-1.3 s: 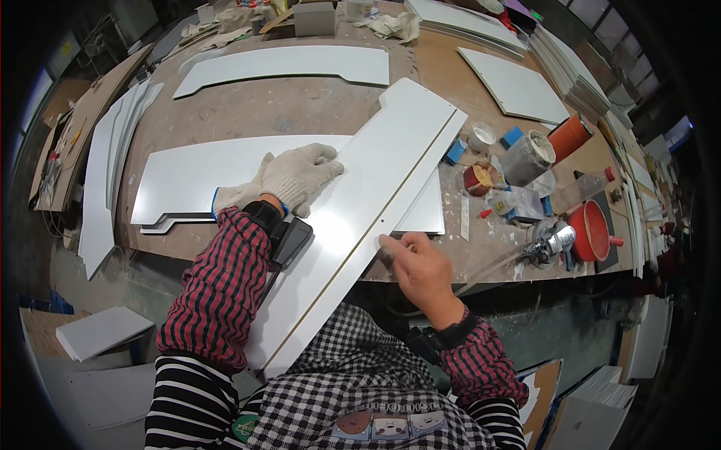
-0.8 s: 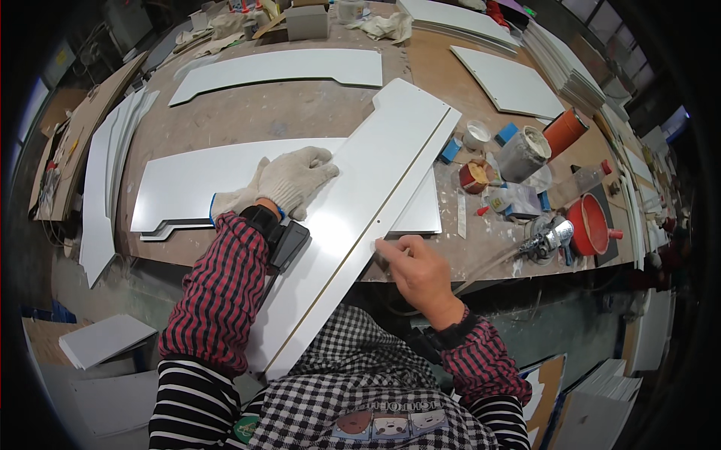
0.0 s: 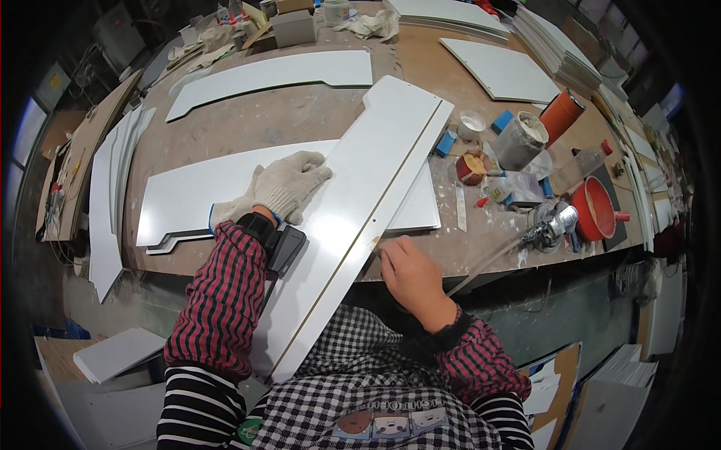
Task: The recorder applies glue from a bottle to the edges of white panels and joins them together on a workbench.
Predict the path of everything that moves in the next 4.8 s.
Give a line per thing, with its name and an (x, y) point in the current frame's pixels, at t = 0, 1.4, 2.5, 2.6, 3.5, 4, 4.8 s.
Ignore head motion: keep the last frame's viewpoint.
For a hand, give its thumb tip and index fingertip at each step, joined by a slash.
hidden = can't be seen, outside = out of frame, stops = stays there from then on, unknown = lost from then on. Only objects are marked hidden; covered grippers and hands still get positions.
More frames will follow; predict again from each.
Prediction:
small plastic glue bottle: (498, 191) (498, 191) (403, 258) (403, 258) (399, 259) stops
right hand: (385, 255)/(385, 250) (500, 194)/(512, 189) (417, 263)/(425, 258) (415, 263)/(424, 258) stops

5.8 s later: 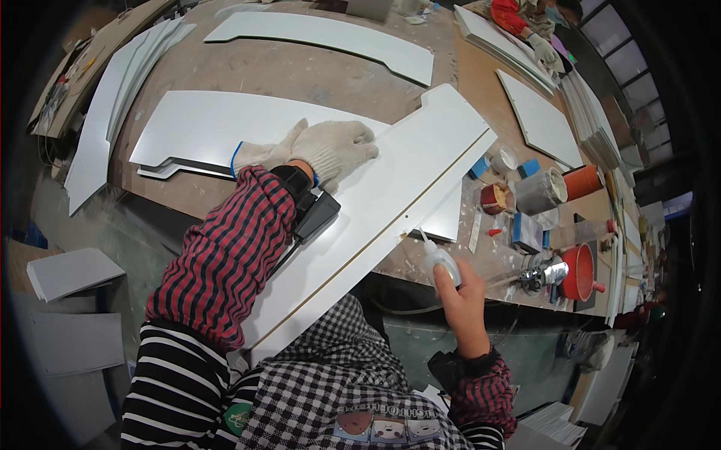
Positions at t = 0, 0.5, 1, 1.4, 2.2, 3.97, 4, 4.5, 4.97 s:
small plastic glue bottle: (440, 264) (434, 263) (448, 253) (448, 253) (441, 250) (509, 228) stops
right hand: (435, 269)/(437, 269) (427, 265)/(425, 263) (438, 262)/(440, 254) (437, 265)/(439, 256) (427, 259)/(431, 250) (501, 233)/(513, 241) (501, 233)/(513, 241) (503, 228)/(507, 228) (498, 192)/(497, 191)

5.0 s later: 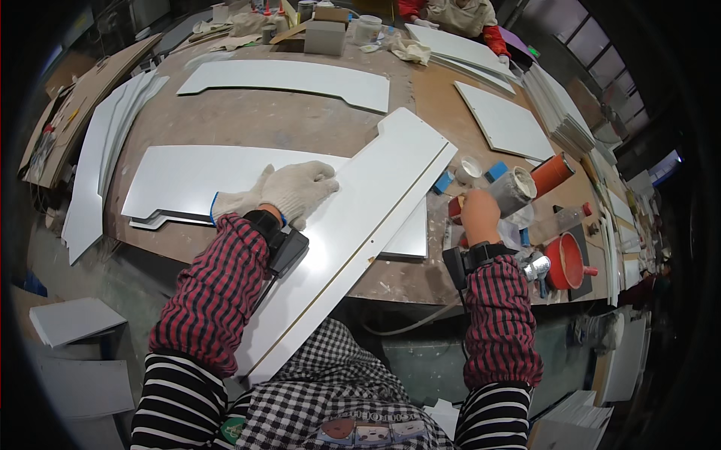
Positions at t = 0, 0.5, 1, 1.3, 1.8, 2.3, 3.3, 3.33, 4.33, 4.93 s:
right hand: (466, 201)/(466, 200) (469, 198)/(471, 200) (414, 240)/(416, 237) (384, 257)/(387, 254) (383, 258)/(385, 255) unknown

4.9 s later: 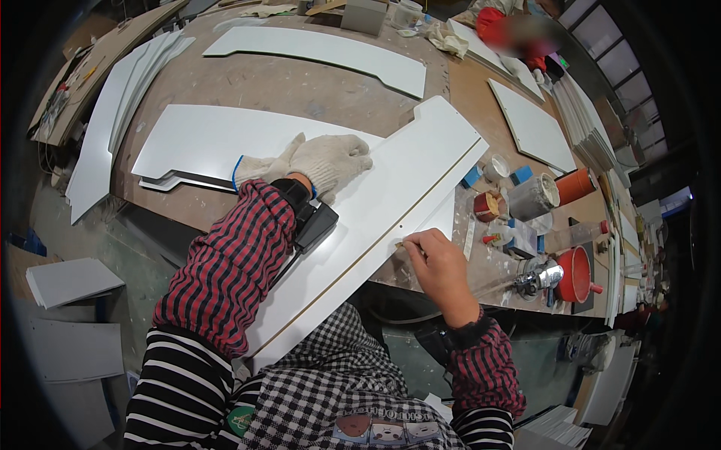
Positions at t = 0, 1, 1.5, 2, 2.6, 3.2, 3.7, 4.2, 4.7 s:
long white panel with groove: (375, 215) (374, 214) (375, 214) (372, 211) (367, 210) (358, 206) (356, 207) (363, 202) (362, 206)
left hand: (368, 165)/(357, 153) (366, 165)/(356, 154) (367, 165)/(356, 153) (367, 164)/(355, 155) (365, 165)/(351, 153) (357, 162)/(342, 150) (353, 161)/(339, 147) (358, 157)/(348, 146) (357, 158)/(348, 148)
right hand: (409, 245)/(410, 242) (409, 245)/(410, 243) (408, 244)/(409, 241) (410, 244)/(411, 243) (506, 198)/(508, 199) (396, 306)/(396, 306) (357, 311)/(354, 312) (360, 309)/(357, 308) (384, 307)/(378, 302)

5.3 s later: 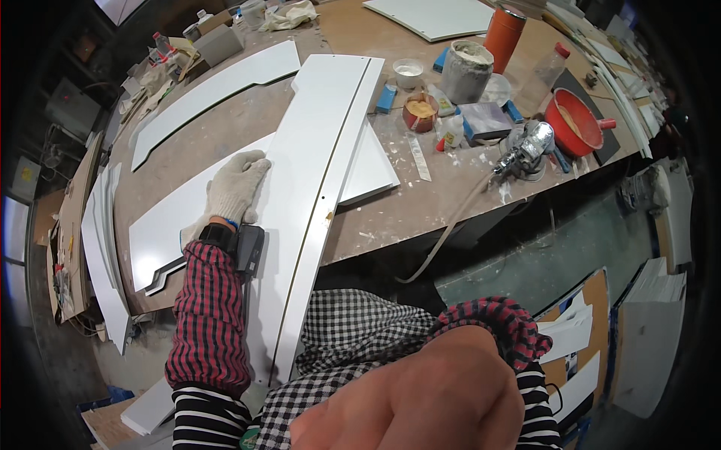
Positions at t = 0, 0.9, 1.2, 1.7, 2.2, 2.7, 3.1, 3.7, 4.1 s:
right hand: outside outside (248, 444)/(258, 449) outside/(171, 423) (327, 288)/(330, 285) (310, 281)/(307, 279) (311, 280)/(310, 281) (312, 285)/(314, 287) (315, 285)/(317, 288)

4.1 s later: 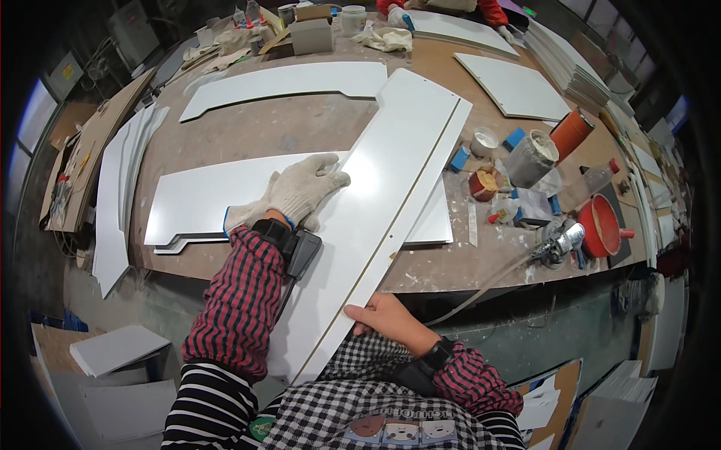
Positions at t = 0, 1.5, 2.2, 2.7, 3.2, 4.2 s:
flat metal scraper blade: (472, 224) (473, 216) (450, 211) (431, 213) stops
right hand: (345, 308)/(342, 310) (471, 229)/(480, 222) (436, 223)/(443, 228) (419, 219)/(424, 225) stops

